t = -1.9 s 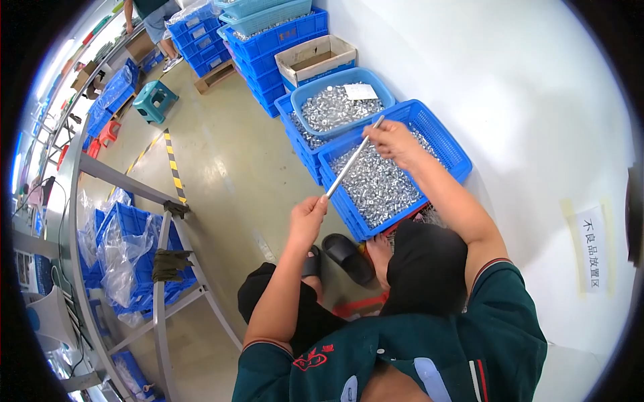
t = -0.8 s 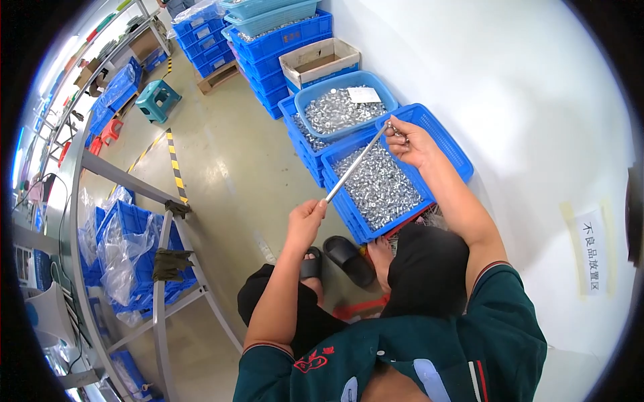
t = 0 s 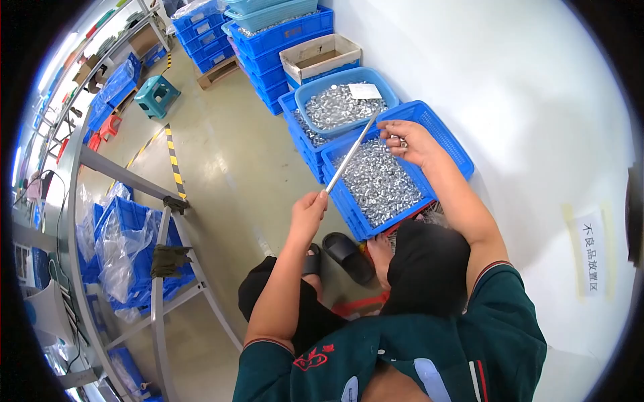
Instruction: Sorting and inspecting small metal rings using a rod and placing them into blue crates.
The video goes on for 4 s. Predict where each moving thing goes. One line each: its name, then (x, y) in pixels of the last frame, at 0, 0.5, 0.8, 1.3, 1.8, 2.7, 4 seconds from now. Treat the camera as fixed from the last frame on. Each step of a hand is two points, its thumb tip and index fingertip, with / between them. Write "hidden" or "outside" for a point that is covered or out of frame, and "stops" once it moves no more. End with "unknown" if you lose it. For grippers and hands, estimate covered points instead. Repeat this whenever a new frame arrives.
thin metal rod: (350, 155) (364, 167) (364, 166) (363, 169) (358, 154) (354, 159) (357, 159)
right hand: (387, 124)/(380, 129) (399, 117)/(401, 122) (399, 116)/(402, 119) (399, 123)/(405, 126) (378, 142)/(370, 137) (391, 130)/(386, 134) (393, 122)/(388, 129)

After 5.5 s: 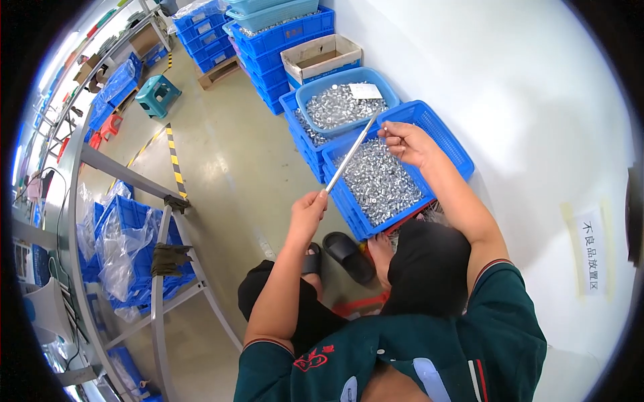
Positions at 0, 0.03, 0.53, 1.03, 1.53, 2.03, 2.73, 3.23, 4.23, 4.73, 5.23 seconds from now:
thin metal rod: (350, 155) (352, 154) (361, 164) (349, 160) (348, 158) (360, 160) (351, 155) (358, 159) (368, 166) (370, 161) (369, 158)
handful of small metal rings: (394, 139) (396, 137) (402, 139) (386, 151) (385, 150) (397, 132) (382, 144) (392, 135) hidden hidden hidden
left hand: (324, 192)/(323, 209) (325, 192)/(323, 210) (330, 197)/(328, 214) (326, 194)/(325, 211) (326, 193)/(325, 209) (328, 198)/(326, 214) (327, 194)/(328, 212) (329, 195)/(327, 213) (337, 204)/(334, 220) (338, 202)/(336, 218) (344, 203)/(344, 221)
right hand: (388, 125)/(384, 129) (390, 122)/(386, 128) (391, 120)/(392, 127) (384, 142)/(379, 137) (385, 140)/(378, 142) (398, 118)/(391, 124) (379, 135)/(371, 136) (393, 129)/(388, 126) (400, 124)/(395, 118) (400, 119)/(392, 118) (395, 111)/(385, 117)

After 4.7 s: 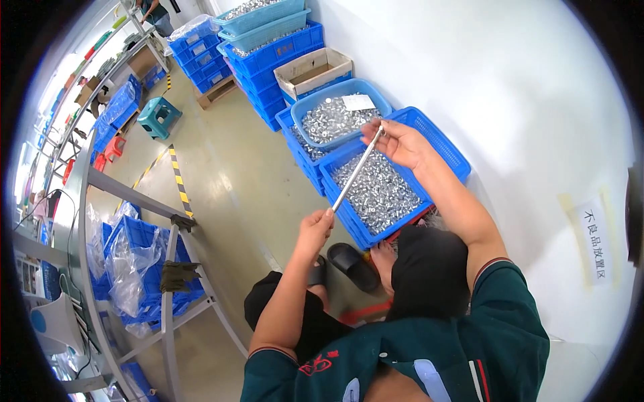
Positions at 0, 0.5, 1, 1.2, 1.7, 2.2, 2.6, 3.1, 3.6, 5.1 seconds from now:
thin metal rod: (358, 168) (357, 166) (346, 172) (354, 172) (351, 177) (334, 172) (340, 178) (341, 182) hidden (345, 191)
handful of small metal rings: hidden hidden hidden hidden hidden hidden (369, 196) (378, 182) (376, 178) (391, 160)
right hand: (384, 124)/(376, 124) (378, 117)/(369, 123) (382, 132)/(375, 133) (391, 123)/(385, 132) (370, 135)/(365, 142) (367, 207)/(362, 191) (366, 204)/(366, 198) (373, 171)/(368, 177) (372, 167)/(365, 171) (374, 145)/(373, 148)

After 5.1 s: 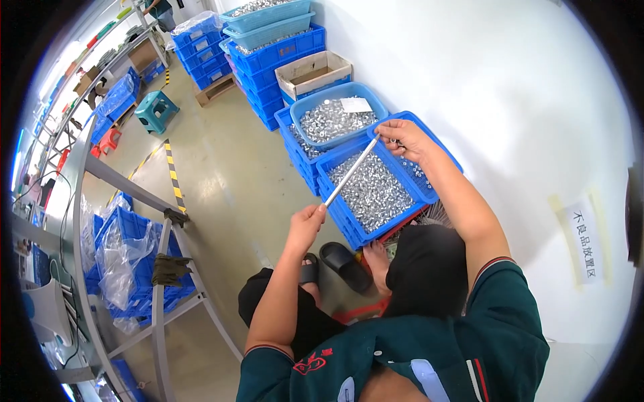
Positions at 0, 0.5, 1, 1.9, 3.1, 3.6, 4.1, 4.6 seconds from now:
thin metal rod: (351, 172) (354, 166) (348, 164) (357, 171) (361, 161) (397, 159) (363, 159) (358, 171)
handful of small metal rings: (396, 144) (391, 140) (389, 142) (393, 149) hidden hidden (420, 149) (398, 150)
left hand: (324, 205)/(322, 221) (329, 203)/(326, 218) (325, 201)/(325, 217) (330, 205)/(328, 221) (338, 189)/(343, 207) (371, 175)/(373, 189) (338, 190)/(346, 207) (333, 202)/(337, 219)
right hand: (381, 128)/(380, 132) (378, 125)/(380, 131) (380, 128)/(371, 132) (385, 132)/(383, 139) (378, 167)/(374, 167) (394, 173)/(385, 167) (414, 136)/(411, 141) (392, 132)/(388, 142)

